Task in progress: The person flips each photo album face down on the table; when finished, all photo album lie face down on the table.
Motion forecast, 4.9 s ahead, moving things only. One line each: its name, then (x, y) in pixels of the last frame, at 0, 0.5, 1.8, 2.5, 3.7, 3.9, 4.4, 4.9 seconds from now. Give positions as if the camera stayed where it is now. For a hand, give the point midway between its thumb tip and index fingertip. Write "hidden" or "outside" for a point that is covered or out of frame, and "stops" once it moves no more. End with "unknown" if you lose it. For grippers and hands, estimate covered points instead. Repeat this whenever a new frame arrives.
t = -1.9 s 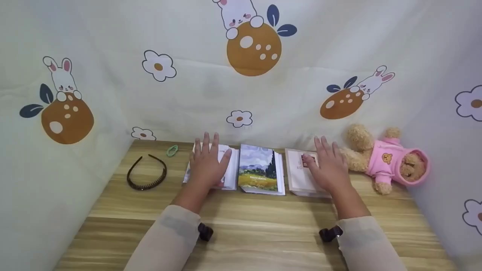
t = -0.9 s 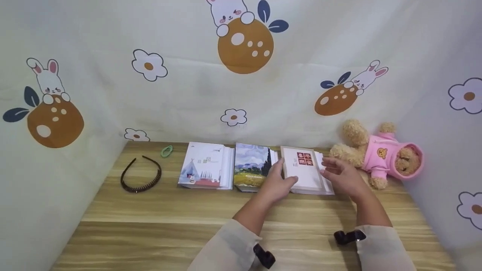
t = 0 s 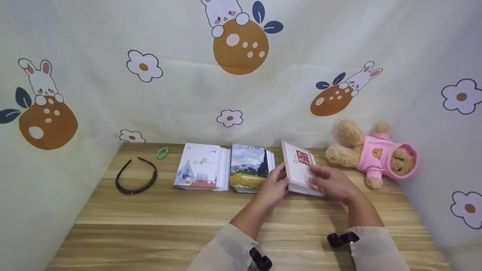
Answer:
left hand: (285, 172) (287, 168) (292, 181) (283, 175) (231, 157) (229, 159) (229, 173) (237, 156)
right hand: (305, 175) (298, 164) (319, 160) (312, 169) (266, 161) (263, 163) (260, 169) (254, 164)

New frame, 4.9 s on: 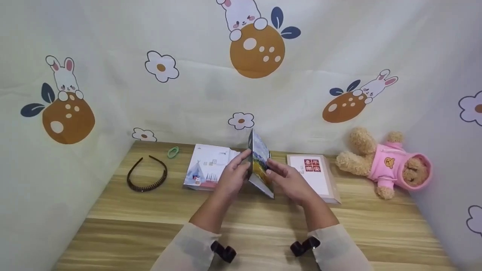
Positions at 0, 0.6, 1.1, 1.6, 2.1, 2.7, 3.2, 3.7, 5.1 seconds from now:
white and blue illustrated photo album: (210, 166) (210, 166) (210, 166) (210, 166) (210, 166) (210, 166) (210, 166) (210, 167) (220, 160)
left hand: (248, 158) (255, 162) (254, 160) (249, 165) (239, 160) (209, 151) (185, 156) (188, 171) (212, 160)
right hand: (264, 168) (266, 159) (267, 159) (278, 162) (273, 170) (246, 163) (221, 167) (216, 175) (224, 158)

